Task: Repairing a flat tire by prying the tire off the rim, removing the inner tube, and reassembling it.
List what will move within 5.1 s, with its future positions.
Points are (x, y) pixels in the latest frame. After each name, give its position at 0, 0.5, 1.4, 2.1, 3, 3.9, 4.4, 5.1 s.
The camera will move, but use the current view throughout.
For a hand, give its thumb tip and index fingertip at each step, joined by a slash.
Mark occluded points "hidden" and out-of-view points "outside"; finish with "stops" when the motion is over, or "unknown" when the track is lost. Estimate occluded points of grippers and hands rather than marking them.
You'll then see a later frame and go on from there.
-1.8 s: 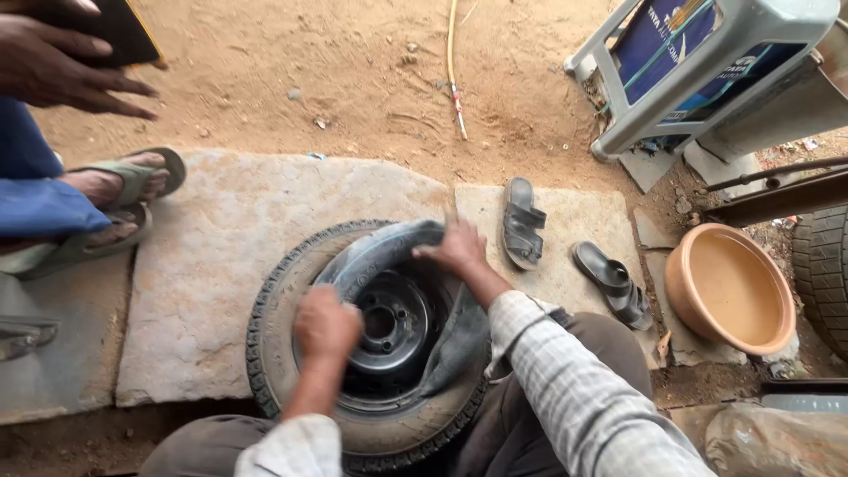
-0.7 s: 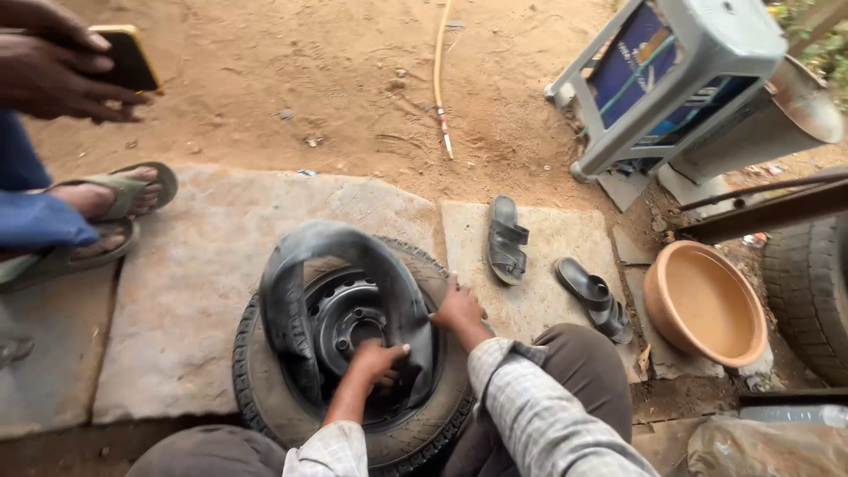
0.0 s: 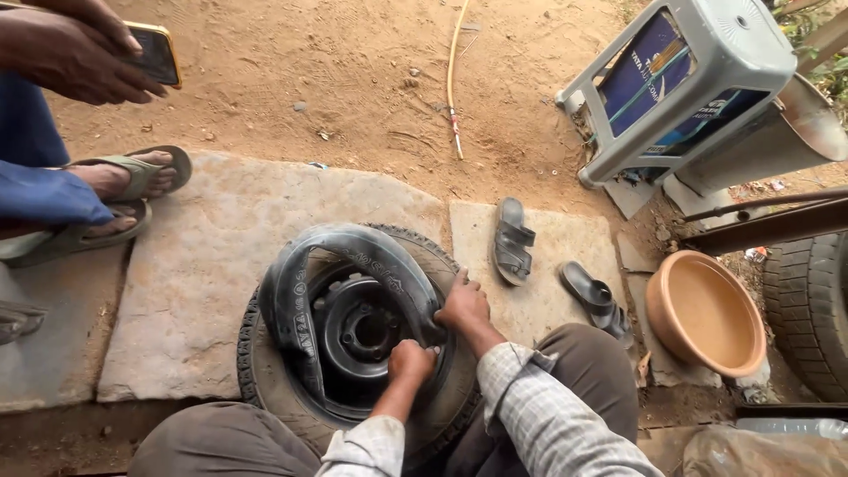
tire on black steel rim: (362, 342) (354, 347) (375, 346) (375, 344) (375, 321) (385, 312) (389, 318) (384, 318)
black rubber inner tube: (347, 281) (342, 291) (362, 299) (380, 288) (374, 368) (389, 354) (380, 347) (402, 355)
left hand: (438, 349)/(420, 354) (443, 352)/(438, 363) (341, 339)/(304, 345) (292, 342)/(227, 329) (324, 343)/(249, 336) (346, 338)/(336, 336) (360, 396)/(350, 381) (331, 339)/(252, 326)
right hand: (438, 318)/(471, 267) (434, 324)/(468, 273) (372, 356)/(370, 341) (349, 371)/(376, 343) (375, 284)/(363, 300) (380, 383)/(399, 358) (404, 369)/(407, 346) (363, 345)/(366, 330)

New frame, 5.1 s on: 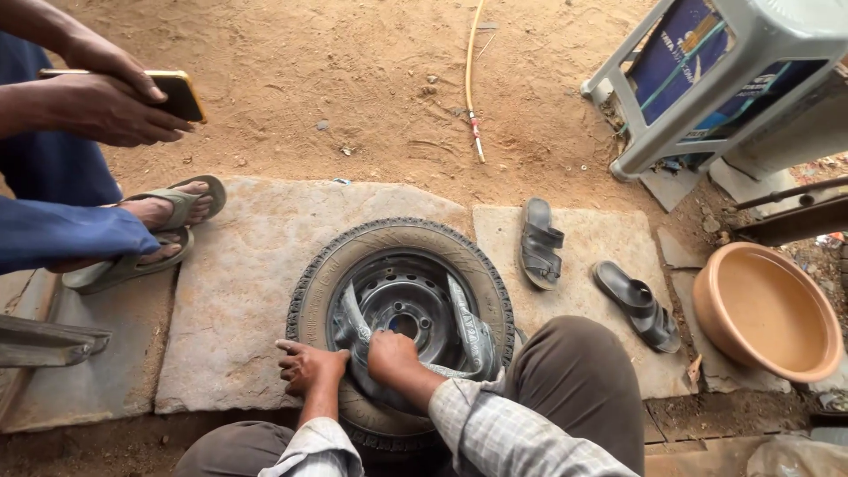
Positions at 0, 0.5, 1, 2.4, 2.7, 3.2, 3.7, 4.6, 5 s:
tire on black steel rim: (400, 331) (396, 331) (399, 327) (383, 340) (381, 330) (380, 339) (379, 347) (377, 332) (377, 337)
black rubber inner tube: (417, 368) (399, 374) (409, 376) (389, 393) (386, 389) (387, 392) (390, 410) (387, 393) (388, 390)
left hand: (347, 354)/(272, 343) (347, 355)/(272, 339) (344, 340)/(289, 326) (352, 273)/(346, 245) (355, 262)/(356, 229) (353, 274)/(357, 241) (353, 269)/(357, 242) (360, 285)/(359, 238) (352, 272)/(359, 240)
right hand: (379, 359)/(382, 344) (358, 356)/(369, 333) (371, 362)/(380, 331) (370, 315)/(378, 282) (363, 313)/(369, 276) (363, 292)/(368, 277) (361, 302)/(378, 277) (359, 290)/(379, 286) (363, 292)/(372, 279)

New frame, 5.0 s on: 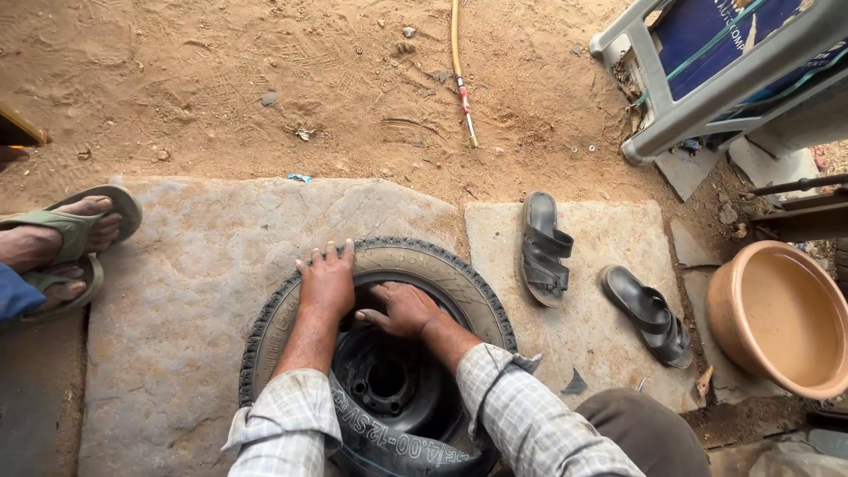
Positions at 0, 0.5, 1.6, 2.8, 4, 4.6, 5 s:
black rubber inner tube: (400, 444) (411, 455) (414, 457) (415, 458) (411, 454) (404, 452) (394, 444)
right hand: (358, 319)/(367, 294) (351, 330)/(371, 288) (355, 334)/(375, 295) (352, 344)/(366, 298) (355, 338)/(371, 292) (343, 327)/(368, 295) (349, 317)/(360, 285)

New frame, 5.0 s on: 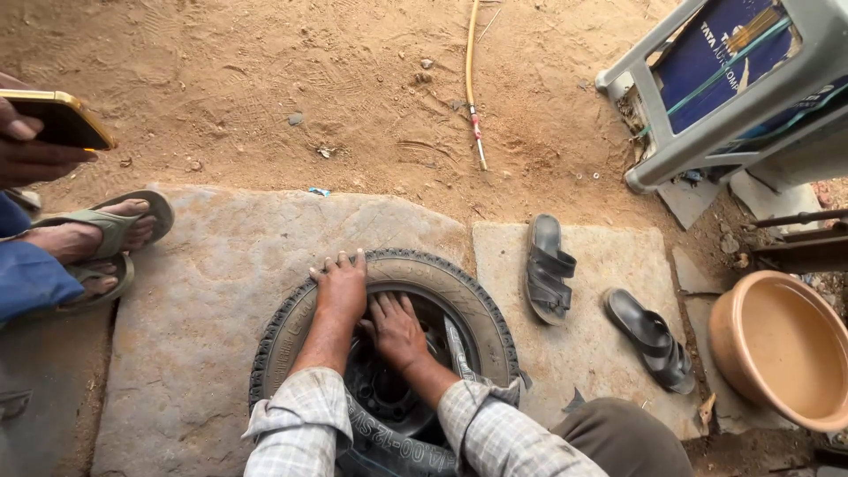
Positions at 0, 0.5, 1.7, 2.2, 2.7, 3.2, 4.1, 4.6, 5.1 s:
tire on black steel rim: (386, 368) (384, 370) (389, 388) (389, 385) (391, 388) (389, 389) (396, 398) stops
black rubber inner tube: (398, 448) (401, 449) (413, 469) (418, 468) (420, 472) (414, 476) outside outside outside
left hand: (355, 283)/(356, 248) (351, 285)/(357, 250) (359, 289)/(360, 263) (359, 288)/(360, 263) (359, 294)/(359, 264) (358, 294)/(360, 264) (440, 467)/(438, 451) (453, 474)/(446, 450) (372, 440)/(341, 410)
right hand: (361, 321)/(373, 292) (355, 328)/(380, 298) (360, 358)/(372, 296) (365, 359)/(375, 301) (360, 359)/(373, 315) (369, 371)/(377, 311) outside outside outside

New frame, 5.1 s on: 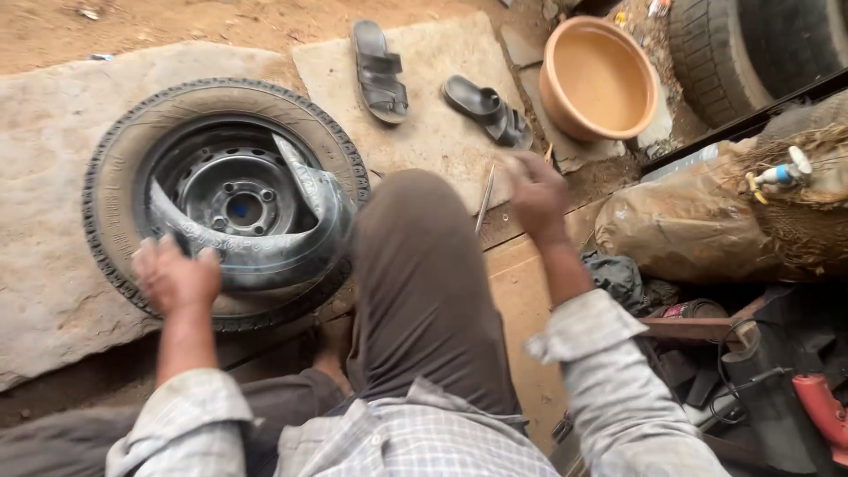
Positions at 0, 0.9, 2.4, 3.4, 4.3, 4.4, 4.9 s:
tire on black steel rim: (228, 203) (243, 206) (232, 183) (219, 188) (230, 202) stops
metal tire lever: (486, 196) (489, 130) hidden hidden hidden hidden hidden
left hand: (211, 250)/(166, 235) (264, 179)/(249, 191) (212, 145)/(222, 164) (183, 129)/(120, 39) (161, 110)/(164, 70) (158, 111)/(165, 71) (169, 114)/(168, 73)
right hand: (509, 160)/(498, 152) (461, 175)/(472, 179) (273, 46)/(273, 80) (217, 175)/(204, 136) (188, 171)/(192, 123) (188, 168)/(194, 115) (174, 145)/(200, 122)

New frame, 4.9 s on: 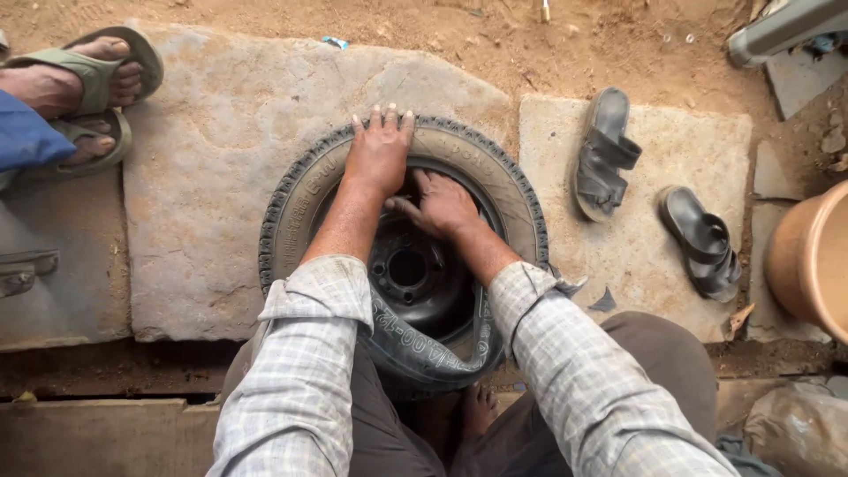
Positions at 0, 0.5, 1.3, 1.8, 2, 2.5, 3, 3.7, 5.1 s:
right hand: (388, 198)/(415, 169) (393, 212)/(416, 165) (389, 213)/(402, 186) (387, 213)/(402, 187) (385, 206)/(400, 186) (388, 206)/(400, 183) (385, 207)/(403, 177) (390, 205)/(411, 171) (379, 216)/(402, 165)

